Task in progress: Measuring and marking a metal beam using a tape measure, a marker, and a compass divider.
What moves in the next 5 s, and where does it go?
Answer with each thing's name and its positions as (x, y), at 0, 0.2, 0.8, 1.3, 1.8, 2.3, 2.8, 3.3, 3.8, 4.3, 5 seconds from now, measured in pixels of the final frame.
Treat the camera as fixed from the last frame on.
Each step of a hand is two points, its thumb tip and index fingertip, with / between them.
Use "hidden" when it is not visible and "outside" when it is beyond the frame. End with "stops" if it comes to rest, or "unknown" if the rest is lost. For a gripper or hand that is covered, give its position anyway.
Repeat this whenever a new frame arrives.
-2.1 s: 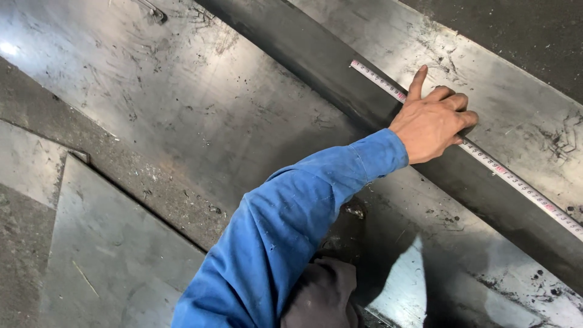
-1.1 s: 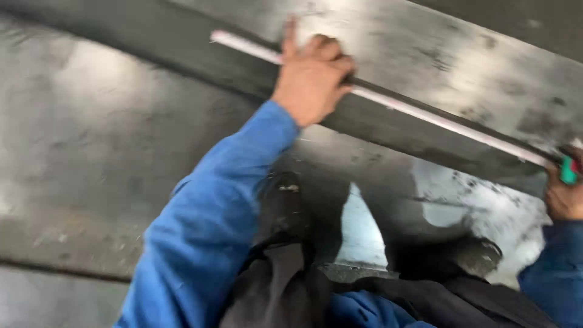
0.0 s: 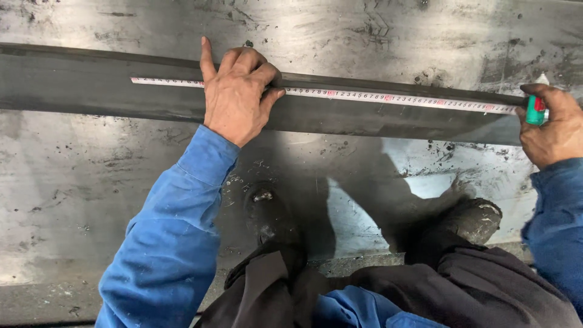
white measuring tape strip: (414, 101) (415, 99) (428, 99) (426, 99) (433, 98) (423, 98) (424, 96) (426, 85) (426, 85) (430, 91) (442, 104)
teal marker pen: (537, 106) (510, 104) (367, 124) (379, 118) (380, 116) (362, 116) (363, 116) (363, 116) (363, 115) (392, 122) outside
left hand: (278, 91)/(271, 80) (279, 90)/(274, 78) (285, 91)/(280, 78) (287, 94)/(282, 81) (287, 93)/(278, 78) (283, 91)/(280, 77) (283, 90)/(279, 78) (284, 91)/(279, 80) (285, 89)/(279, 80) (286, 90)/(282, 77) (291, 99)/(283, 84)
right hand: (526, 114)/(530, 91) (496, 107)/(511, 88) (352, 125)/(364, 112) (363, 119)/(374, 109) (366, 114)/(374, 104) (348, 116)/(358, 102) (347, 114)/(359, 103) (348, 113)/(357, 103) (349, 112)/(358, 103) (375, 121)/(391, 107) (553, 126)/outside

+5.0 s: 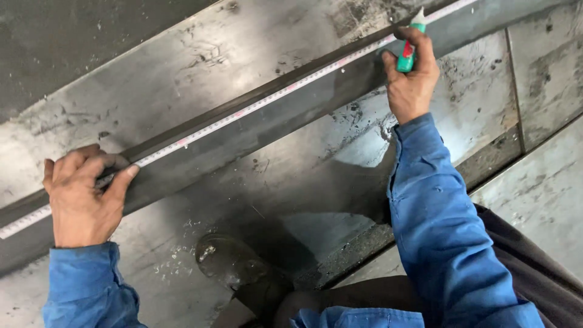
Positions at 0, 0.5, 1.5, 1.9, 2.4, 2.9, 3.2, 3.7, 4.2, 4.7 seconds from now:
white measuring tape strip: (269, 99) (275, 97) (276, 102) (269, 105) (188, 152) (157, 170) (197, 146) (184, 149) (179, 151) (151, 178)
teal marker pen: (411, 44) (406, 33) hidden hidden (221, 131) (217, 129) (216, 132) (206, 129) (213, 128) (214, 135)
left hand: (137, 172)/(122, 164) (135, 172)/(122, 162) (130, 176)/(114, 172) (133, 178)/(111, 163) (135, 180)/(117, 162) (118, 202)/(55, 192) (98, 233)/(56, 211) (138, 201)/(72, 200) (137, 207)/(71, 201) (106, 231)/(40, 225)
right hand: (386, 57)/(399, 31) (387, 48)/(396, 20) (396, 65)/(391, 47) (353, 93)/(363, 95) (218, 144)/(202, 132) (219, 144)/(204, 131) (220, 150)/(205, 130) (208, 148)/(189, 132) (214, 144)/(196, 127) (216, 150)/(202, 135)

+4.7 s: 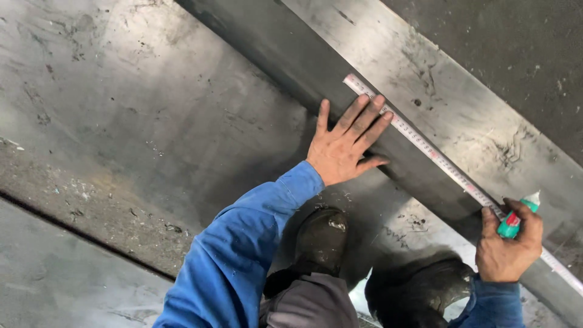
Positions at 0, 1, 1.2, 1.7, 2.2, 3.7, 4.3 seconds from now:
white measuring tape strip: (469, 186) (407, 131) (407, 130) (407, 132) (408, 131) (441, 164) (476, 230)
teal marker pen: (517, 216) (383, 51) (380, 55) (370, 55) (369, 56) (461, 75) (446, 265)
left hand: (392, 161)/(390, 112) (385, 158)/(391, 114) (386, 158)/(389, 115) (385, 157)/(389, 117) (386, 156)/(388, 116) (389, 158)/(391, 112) (364, 155)/(375, 144)
right hand: (489, 213)/(510, 204) (363, 63)/(367, 56) (363, 68)/(365, 60) (355, 68)/(356, 63) (354, 69)/(356, 65) (434, 78)/(437, 69) (432, 276)/(421, 268)

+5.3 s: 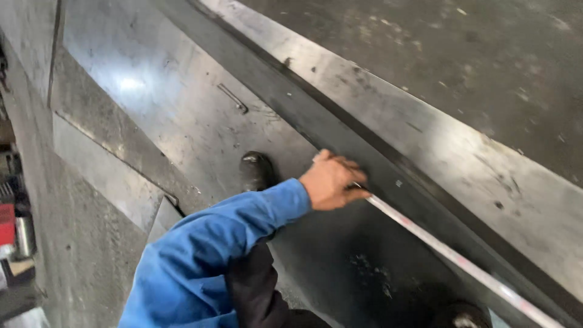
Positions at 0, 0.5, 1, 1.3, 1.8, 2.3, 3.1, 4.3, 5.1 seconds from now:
white measuring tape strip: (455, 258) (359, 186) (380, 247) (301, 171) (282, 159) (319, 133) (297, 107) (301, 103) (297, 103)
teal marker pen: hidden hidden hidden (329, 229) (370, 257) (420, 217) (420, 203) (416, 196) (411, 196)
left hand: (367, 197)/(357, 188) (339, 167)/(345, 161) (313, 170)/(328, 160) (263, 127)/(265, 115) (231, 106)/(226, 95) (269, 96)/(272, 89) (240, 60)/(238, 50) (228, 43)/(228, 40) (226, 43)/(226, 41)

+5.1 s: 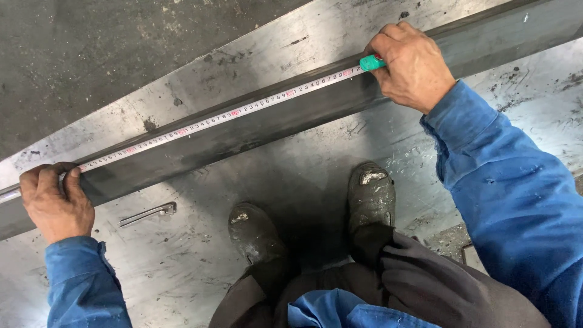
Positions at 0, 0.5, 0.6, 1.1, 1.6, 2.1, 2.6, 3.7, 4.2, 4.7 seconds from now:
white measuring tape strip: (205, 124) (204, 124) (204, 125) (202, 125) (205, 122) (206, 123) (209, 122) (207, 122) (207, 123) (187, 130)

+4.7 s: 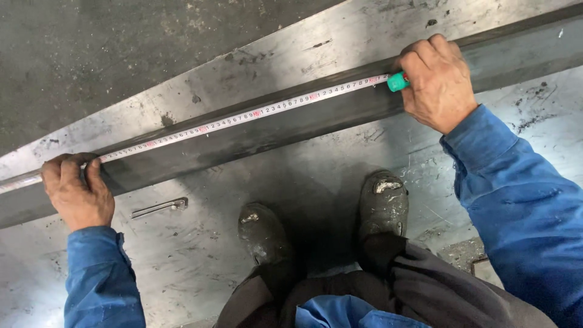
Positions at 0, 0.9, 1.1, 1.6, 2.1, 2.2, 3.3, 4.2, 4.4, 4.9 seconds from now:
white measuring tape strip: (205, 129) (172, 141) (170, 141) (173, 142) (182, 140) (184, 139) (163, 148) (180, 141) stops
teal marker pen: (398, 81) (422, 72) (426, 69) (398, 83) (400, 82) (400, 83) (400, 84) (421, 71) stops
left hand: (92, 163)/(87, 160) (131, 159)/(120, 153) (135, 157)/(122, 155) (150, 150)/(138, 143) (149, 152)/(136, 148) (149, 152)/(136, 147) (148, 154)/(135, 150) stops
right hand: (405, 79)/(399, 65) (420, 72)/(415, 61) (422, 72)/(418, 60) (405, 81)/(397, 68) (407, 78)/(400, 68) (407, 79)/(400, 69) (408, 81)/(403, 71) (415, 70)/(414, 66) stops

